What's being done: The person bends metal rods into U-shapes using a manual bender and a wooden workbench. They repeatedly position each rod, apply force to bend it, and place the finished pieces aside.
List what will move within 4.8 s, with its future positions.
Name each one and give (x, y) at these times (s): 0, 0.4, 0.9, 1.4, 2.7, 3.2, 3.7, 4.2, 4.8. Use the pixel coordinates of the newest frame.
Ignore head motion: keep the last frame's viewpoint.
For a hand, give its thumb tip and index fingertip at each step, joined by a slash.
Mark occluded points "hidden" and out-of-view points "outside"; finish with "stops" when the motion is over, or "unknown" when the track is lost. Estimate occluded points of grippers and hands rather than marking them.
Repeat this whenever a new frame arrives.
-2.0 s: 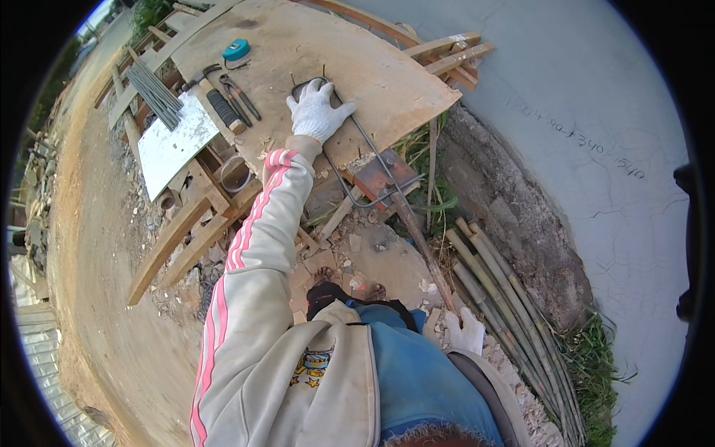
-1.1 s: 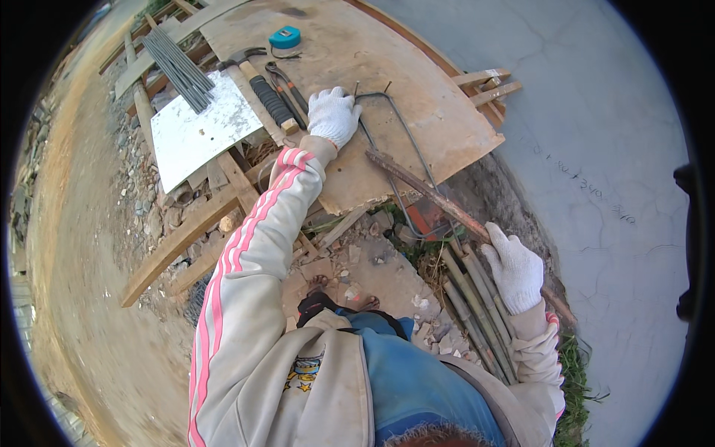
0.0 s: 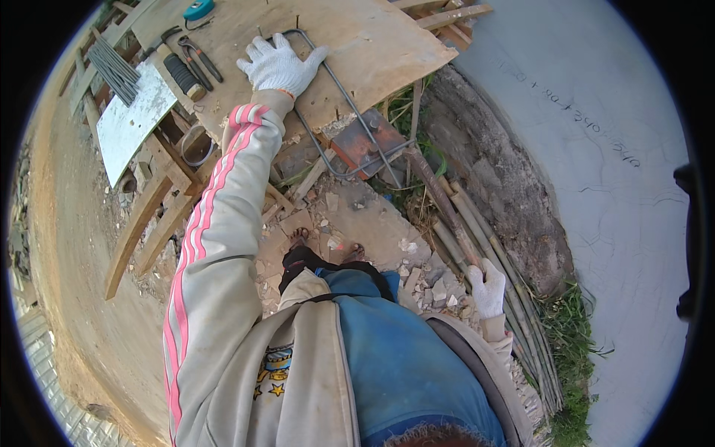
bent rectangular steel rod stirrup: (350, 103) (345, 95) (343, 91) (342, 90) (359, 84) (368, 86) (369, 84) (367, 83) (377, 84)
rusty metal bending lever: (449, 218) (455, 196) (459, 181) (458, 182) (412, 231) (380, 260) (384, 269) (387, 267) (325, 280)
left hand: (323, 51)/(276, 33) (319, 47)/(274, 35) (320, 47)/(273, 36) (319, 48)/(275, 36) (359, 60)/(342, 45) (366, 68)/(350, 50) (364, 70)/(350, 41) (365, 70)/(352, 40) (375, 71)/(360, 49)
right hand: (471, 265)/(478, 269) (494, 224)/(504, 228) (500, 196)/(514, 199) (497, 201)/(513, 203) (410, 295)/(413, 305) (357, 332)/(362, 334) (362, 357)/(365, 363) (357, 366)/(355, 368) (266, 371)/(259, 372)

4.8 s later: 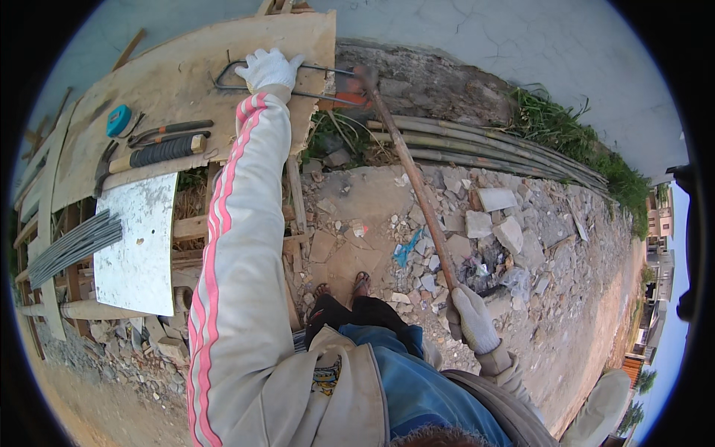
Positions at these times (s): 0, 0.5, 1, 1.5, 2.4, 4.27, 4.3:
bent rectangular steel rod stirrup: (306, 66) (312, 64) (316, 65) (308, 65) (296, 65) (375, 45) (370, 50)
rusty metal bending lever: (416, 182) (382, 198) (348, 198) (351, 199) (456, 117) (393, 71) (389, 74)
left hand: (300, 57)/(273, 56) (308, 58)/(283, 54) (315, 60)/(292, 55) (312, 67)/(295, 56) (358, 110)/(347, 101) (308, 67)/(343, 56) (293, 91)/(338, 74)
right hand: (456, 291)/(451, 305) (384, 309)/(381, 324) (314, 301)/(317, 322) (318, 309)/(324, 314) (439, 139)/(441, 149) (383, 79)/(384, 78) (379, 83)/(379, 84)

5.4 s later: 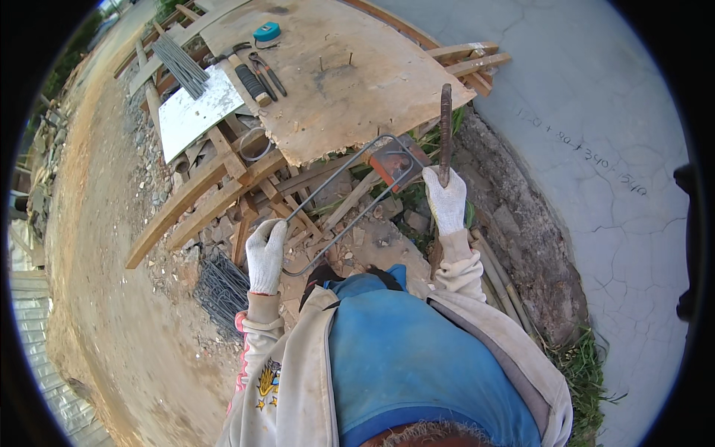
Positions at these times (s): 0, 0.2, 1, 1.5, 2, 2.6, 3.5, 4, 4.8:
bent rectangular steel rod stirrup: (333, 177) (329, 177) (330, 168) (332, 170) (325, 170) (329, 170) (324, 169) (321, 165) (318, 163)
rusty metal bending lever: (444, 168) (437, 171) (440, 184) (444, 185) (435, 173) (438, 175) (466, 225) (473, 208) (485, 192)
left hand: (281, 226)/(281, 225) (275, 223)/(275, 222) (252, 204)/(266, 222) (256, 205)/(268, 220) (252, 206)/(265, 224) (255, 210)/(268, 226) (251, 202)/(262, 217) (249, 198)/(261, 213) (249, 197)/(261, 211)
right hand: (426, 172)/(427, 178) (421, 174)/(422, 181) (424, 185)/(427, 191) (424, 185)/(427, 191) (421, 180)/(427, 184) (424, 180)/(429, 185) (462, 240)/(468, 243) (476, 218)/(484, 220) (476, 195)/(490, 197)

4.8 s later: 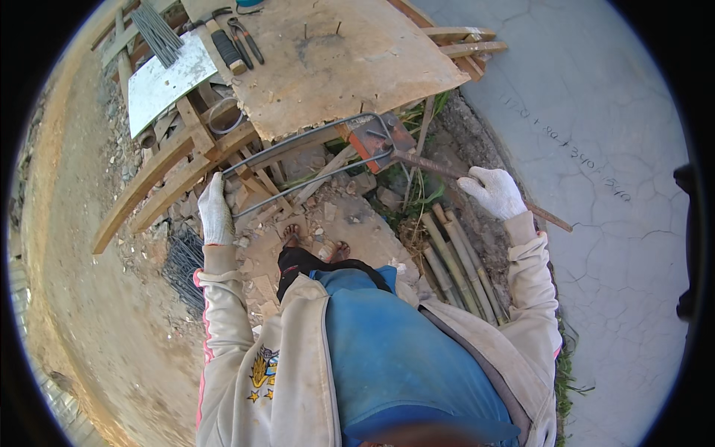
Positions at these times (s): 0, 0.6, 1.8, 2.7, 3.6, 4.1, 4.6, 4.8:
bent rectangular steel rod stirrup: (293, 137) (294, 137) (302, 138) (309, 141) (308, 136) (312, 137) (313, 142) (317, 142)
rusty metal bending lever: (469, 180) (471, 183) (458, 235) (409, 271) (408, 260) (407, 267) (352, 271) (368, 272)
left hand: (217, 173)/(229, 188) (219, 171)/(231, 187) (235, 167)/(245, 184) (246, 168)/(254, 186) (246, 161)/(252, 176) (255, 158)/(257, 177) (268, 162)/(269, 179) (270, 166)/(270, 184)
right hand: (459, 182)/(474, 184) (457, 184)/(473, 183) (436, 213)/(456, 226) (398, 302)/(406, 312) (393, 344)/(399, 349) (386, 353)/(391, 356) (308, 344)/(314, 353) (326, 353)/(331, 362)

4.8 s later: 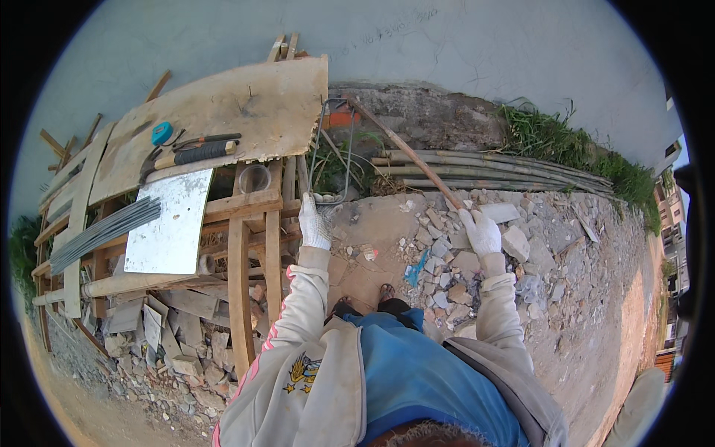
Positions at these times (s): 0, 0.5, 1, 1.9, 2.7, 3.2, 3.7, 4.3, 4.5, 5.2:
bent rectangular steel rod stirrup: (316, 145) (315, 148) (310, 150) (314, 157) (318, 149) (333, 134) (349, 270) hidden hidden hidden
rusty metal bending lever: (416, 158) (408, 161) (403, 169) (378, 186) (360, 186) (412, 123) (410, 217) (404, 254) (396, 253) hidden
left hand: (305, 193)/(318, 199) (303, 199)/(316, 204) (296, 200)/(310, 206) (303, 205)/(317, 210) (315, 203)/(322, 204) (337, 200)/(337, 192) (357, 304)/(348, 301) (348, 392)/(349, 392) (354, 379)/(355, 389) (326, 301)/(320, 296)
right hand: (462, 211)/(469, 222) (458, 222)/(462, 222) (448, 229)/(448, 240) (389, 268)/(396, 276) (350, 279)/(359, 287) (397, 246)/(404, 248) (428, 195)/(432, 182) (413, 191)/(415, 177) (406, 192)/(408, 178) (424, 186)/(427, 175)

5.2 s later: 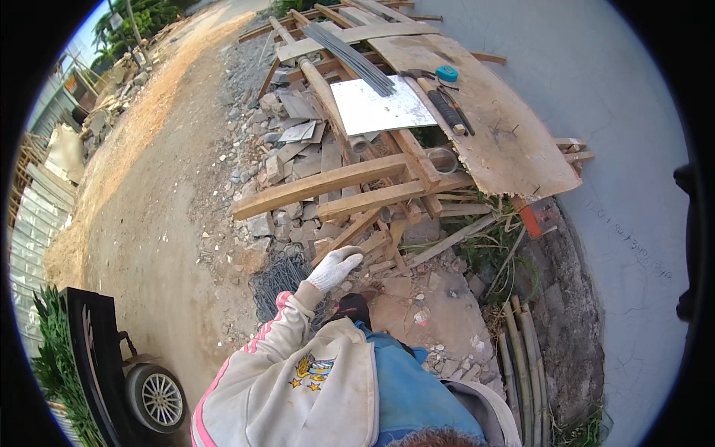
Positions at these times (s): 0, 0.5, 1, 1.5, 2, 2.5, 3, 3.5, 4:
rusty metal bending lever: hidden hidden hidden hidden (558, 309) (553, 283) (548, 331) (575, 329) (569, 331)
straight steel rod: hidden hidden hidden (350, 58) (364, 26) (411, 140) (533, 220) (549, 233) (547, 218)
left hand: (359, 258)/(363, 255) (390, 79)/(384, 82) (380, 77)/(376, 76) (361, 63)/(366, 64) (399, 63)/(404, 70) (460, 171)/(476, 183) (543, 265)/(543, 270) (558, 270)/(556, 271) (555, 247)/(552, 250)
right hand: (497, 331)/(509, 334) (494, 333)/(503, 343) (490, 327)/(496, 341) (494, 316)/(499, 330) (526, 312)/(527, 322) (518, 312)/(521, 314) (525, 359)/(527, 362) (561, 359)/(563, 363) (553, 357)/(552, 368)

